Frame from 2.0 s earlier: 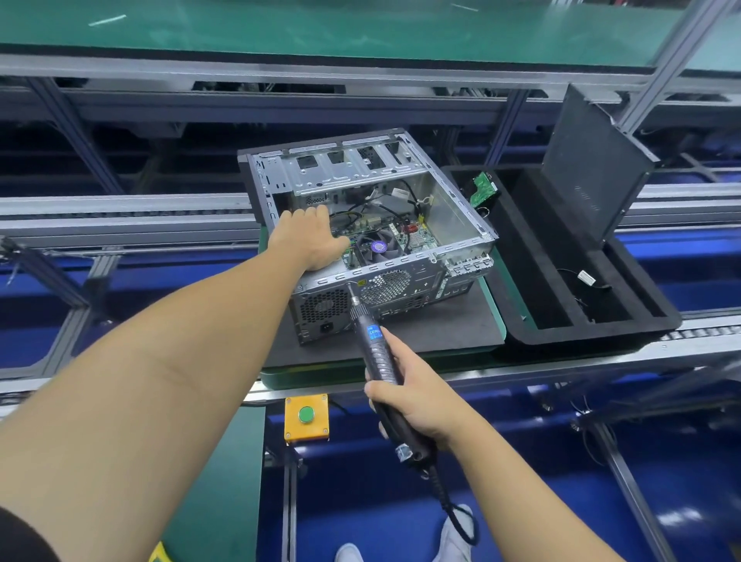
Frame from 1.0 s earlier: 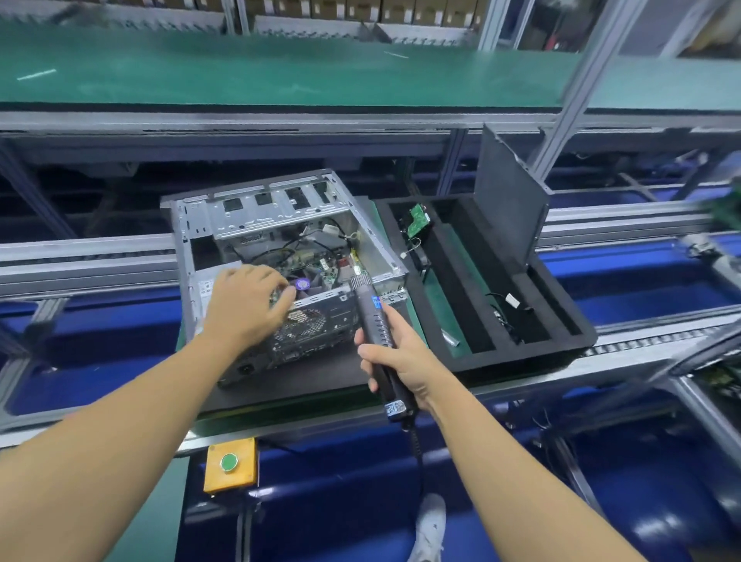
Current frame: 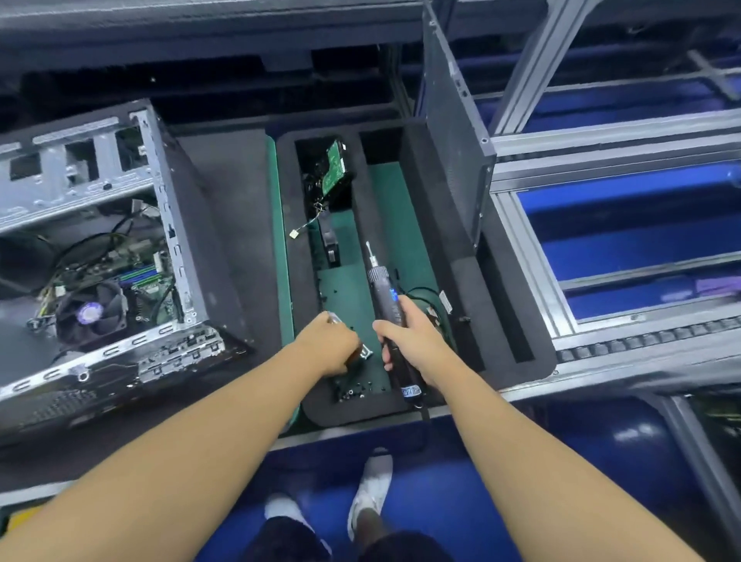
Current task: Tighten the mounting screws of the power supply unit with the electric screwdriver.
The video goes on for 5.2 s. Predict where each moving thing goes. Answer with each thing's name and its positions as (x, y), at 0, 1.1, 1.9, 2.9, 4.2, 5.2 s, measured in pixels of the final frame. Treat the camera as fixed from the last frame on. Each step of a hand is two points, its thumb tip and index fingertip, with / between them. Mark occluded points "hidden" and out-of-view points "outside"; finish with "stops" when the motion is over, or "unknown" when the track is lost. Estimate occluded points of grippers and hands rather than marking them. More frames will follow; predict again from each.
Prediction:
black corded electric screwdriver: (393, 327) (394, 320) (371, 325) (374, 336) (368, 343) (338, 339)
small metal screw: hidden hidden (312, 257) (310, 269) (305, 267) (276, 213)
left hand: (339, 358)/(342, 349) (360, 330)/(360, 329) (302, 263)/(315, 262) (303, 269)/(318, 268) (304, 265)/(316, 263) (278, 191)/(300, 206)
right hand: (373, 324)/(377, 305) (376, 320)/(380, 296) (352, 346)/(344, 307) (364, 361)/(346, 323) (355, 371)/(340, 326) (311, 382)/(312, 314)

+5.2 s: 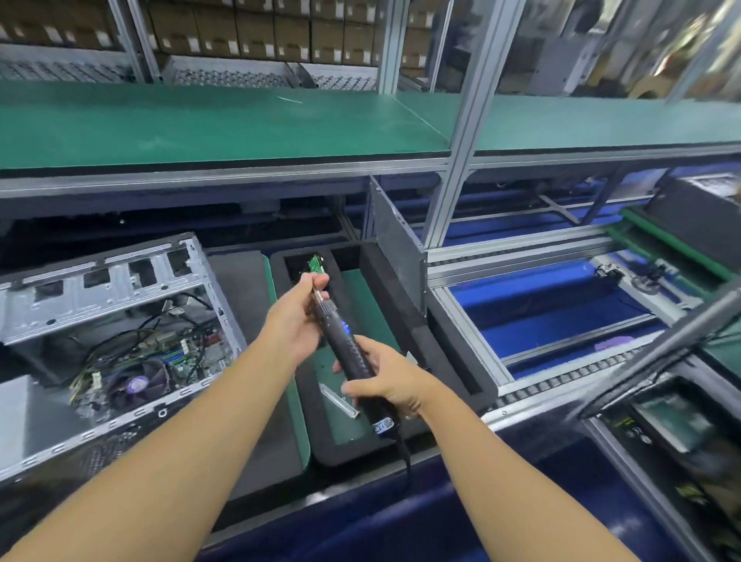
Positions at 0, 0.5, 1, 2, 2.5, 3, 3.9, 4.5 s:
black corded electric screwdriver: (353, 362) (193, 470) outside outside outside outside outside outside
open desktop computer case: (116, 359) (116, 359) (130, 362) (130, 371) (120, 368) stops
small metal screw: (313, 286) (142, 353) (88, 458) outside outside outside outside hidden
left hand: (312, 275)/(329, 280) (100, 363)/(120, 360) (37, 432)/(1, 389) outside outside outside outside outside/(35, 460)
right hand: (340, 390)/(333, 349) (157, 516)/(174, 448) outside/(134, 527) outside outside outside outside outside

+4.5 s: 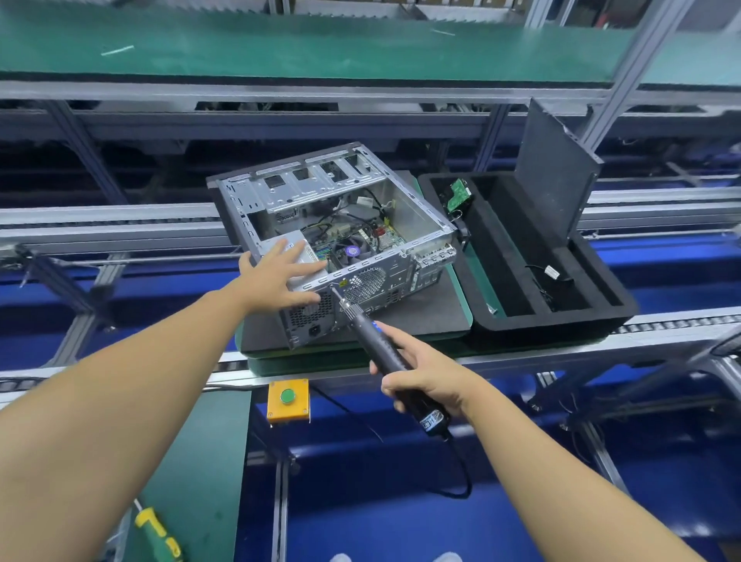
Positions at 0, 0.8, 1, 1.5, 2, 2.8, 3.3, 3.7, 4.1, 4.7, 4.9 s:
black corded electric screwdriver: (388, 360) (488, 278) (511, 266) (520, 277) (522, 272) (523, 273) (518, 268) (525, 259) (483, 283) (429, 311) (422, 317)
small metal screw: hidden hidden hidden hidden hidden hidden (486, 225) (472, 203) (429, 211) (366, 234) (362, 241)
left hand: (320, 296)/(325, 264) (438, 208)/(440, 214) (469, 210)/(474, 217) (482, 279)/(484, 280) (482, 310)/(479, 308) (487, 305)/(482, 303) (481, 229)/(488, 227) (466, 192)/(477, 197) (422, 203)/(438, 205) (360, 229)/(377, 232) (355, 235)/(372, 241)
right hand: (381, 388)/(367, 328) (473, 282)/(471, 273) (497, 268)/(494, 261) (514, 276)/(511, 265) (515, 274)/(510, 261) (515, 274)/(510, 260) (511, 269)/(507, 257) (512, 270)/(510, 239) (472, 295)/(462, 260) (420, 322)/(409, 286) (412, 329)/(401, 298)

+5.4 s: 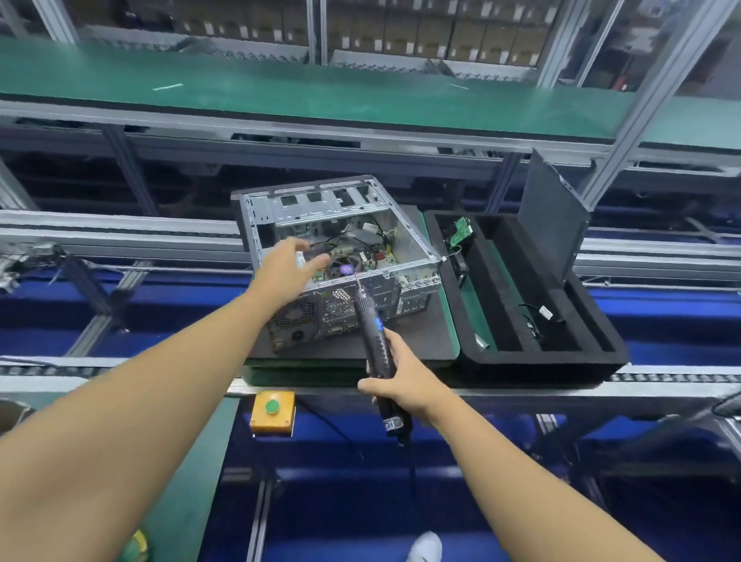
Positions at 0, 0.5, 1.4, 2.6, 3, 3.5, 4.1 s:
black corded electric screwdriver: (380, 357) (352, 410) (342, 406) (339, 403) (337, 400) (335, 403) (342, 407)
small metal screw: (357, 277) (330, 339) (319, 338) stops
left hand: (329, 255)/(308, 249) (329, 272)/(291, 245) (305, 260)/(291, 249) stops
right hand: (357, 386)/(370, 332) (335, 433)/(343, 382) (325, 425)/(334, 375) (327, 421)/(343, 369) (323, 420)/(340, 367) (321, 416)/(333, 368) (319, 424)/(332, 384)

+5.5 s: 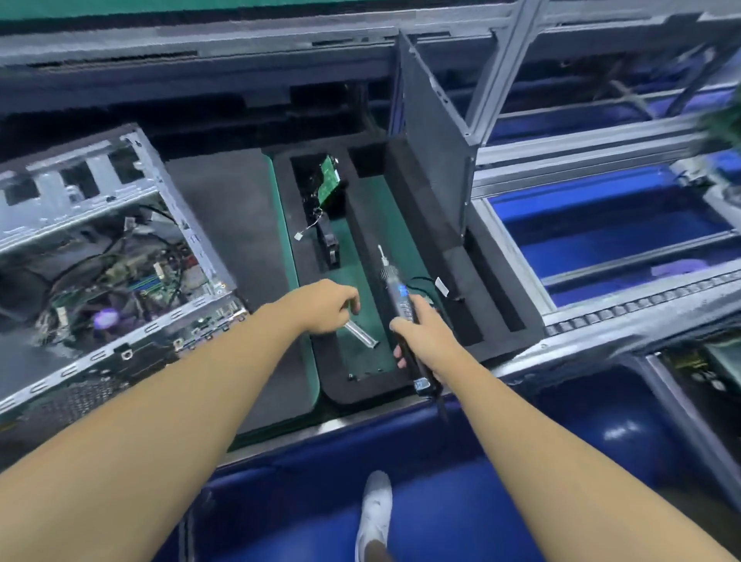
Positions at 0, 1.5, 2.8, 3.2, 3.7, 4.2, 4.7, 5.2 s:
black corded electric screwdriver: (406, 327) (405, 306) (377, 359) (318, 479) outside outside outside outside
small metal screw: hidden hidden (327, 256) (250, 332) (64, 448) outside outside outside
left hand: (341, 308)/(355, 312) (360, 348)/(367, 346) (316, 267)/(320, 252) (239, 338)/(250, 314) (44, 459)/(76, 425) outside outside outside
right hand: (391, 323)/(391, 305) (393, 311)/(392, 300) (359, 369)/(353, 338) (299, 491)/(286, 452) outside outside outside outside

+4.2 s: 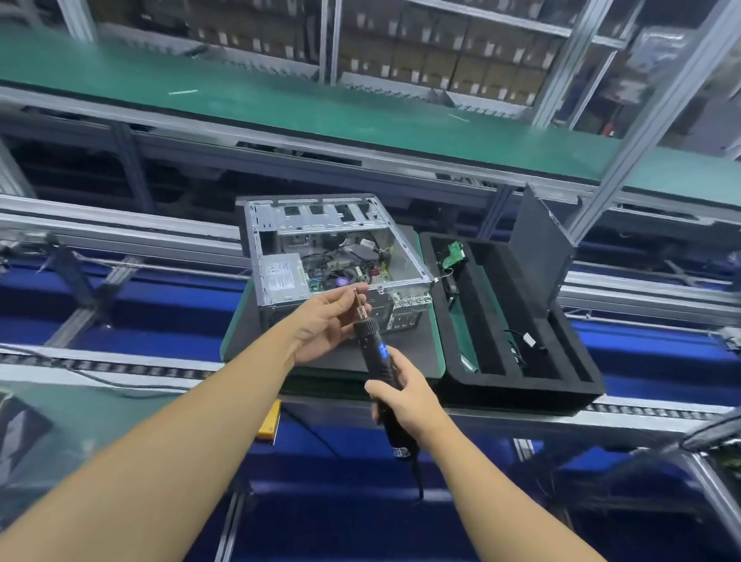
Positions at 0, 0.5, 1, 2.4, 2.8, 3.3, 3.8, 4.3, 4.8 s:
black corded electric screwdriver: (382, 380) (343, 393) (350, 385) (311, 431) (293, 424) (290, 419) (292, 419) (280, 420) (282, 420)
small metal screw: (355, 291) (326, 308) (337, 291) (287, 353) (270, 349) stops
left hand: (354, 291)/(368, 286) (330, 311)/(339, 309) (316, 262)/(318, 275) (291, 269)/(282, 260) (283, 263)/(277, 253) stops
right hand: (366, 385)/(368, 350) (316, 420)/(329, 370) (322, 411)/(339, 349) (290, 458)/(304, 390) (273, 448)/(289, 383) (270, 442)/(285, 381) (272, 442)/(287, 381) (255, 434)/(273, 383) (260, 435)/(277, 383)

